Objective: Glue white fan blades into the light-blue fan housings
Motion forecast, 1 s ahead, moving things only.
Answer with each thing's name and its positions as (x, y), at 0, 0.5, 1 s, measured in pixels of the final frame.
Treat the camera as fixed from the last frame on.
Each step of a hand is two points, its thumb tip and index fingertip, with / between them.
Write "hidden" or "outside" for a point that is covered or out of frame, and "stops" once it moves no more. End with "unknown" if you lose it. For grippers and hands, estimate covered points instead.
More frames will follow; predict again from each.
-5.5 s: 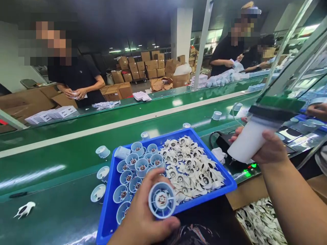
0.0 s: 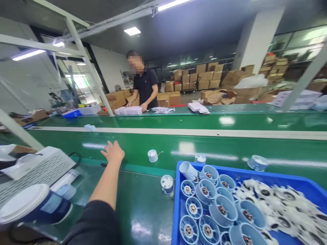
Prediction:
light-blue fan housing: (189, 171) (174, 156) outside
left hand: (132, 145)/(128, 140) (187, 165)/(173, 149) unknown

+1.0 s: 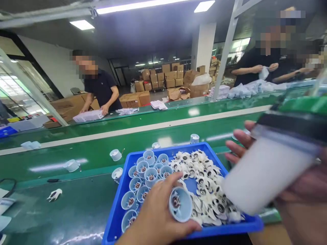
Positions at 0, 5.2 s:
white glue dispenser: (268, 167) (256, 154)
light-blue fan housing: (180, 203) (202, 215)
left hand: (196, 231)/(182, 177) (222, 225)/(212, 199)
right hand: outside/(250, 126) (304, 100)/(223, 120)

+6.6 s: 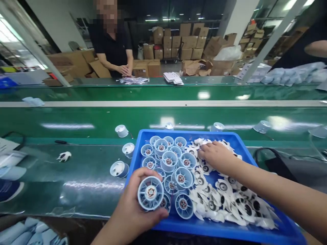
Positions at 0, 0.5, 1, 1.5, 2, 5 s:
light-blue fan housing: (151, 193) (176, 197) (170, 206) (170, 206) (171, 214) hidden
light-blue fan housing: (161, 147) (161, 147) (161, 147) (161, 147) (161, 147) outside
white fan blade: (202, 151) (188, 191) (168, 208) (169, 206) (170, 215) hidden
left hand: (168, 208)/(154, 176) (187, 206)/(181, 182) (177, 207)/(173, 189) (176, 203)/(174, 190) (180, 208)/(178, 194) outside/(286, 242)
right hand: (207, 154)/(204, 157) (187, 194)/(180, 185) (170, 204)/(168, 208) (170, 202)/(172, 208) (171, 207)/(169, 206) unknown

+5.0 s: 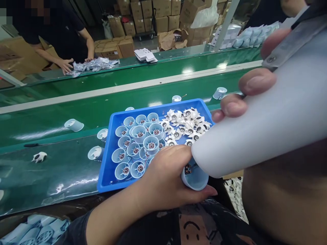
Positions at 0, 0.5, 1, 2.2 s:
light-blue fan housing: (195, 175) (171, 163) (105, 161) (122, 170)
left hand: (216, 194)/(205, 162) (184, 177)/(177, 138) (120, 161)/(110, 142) (119, 178)/(109, 153)

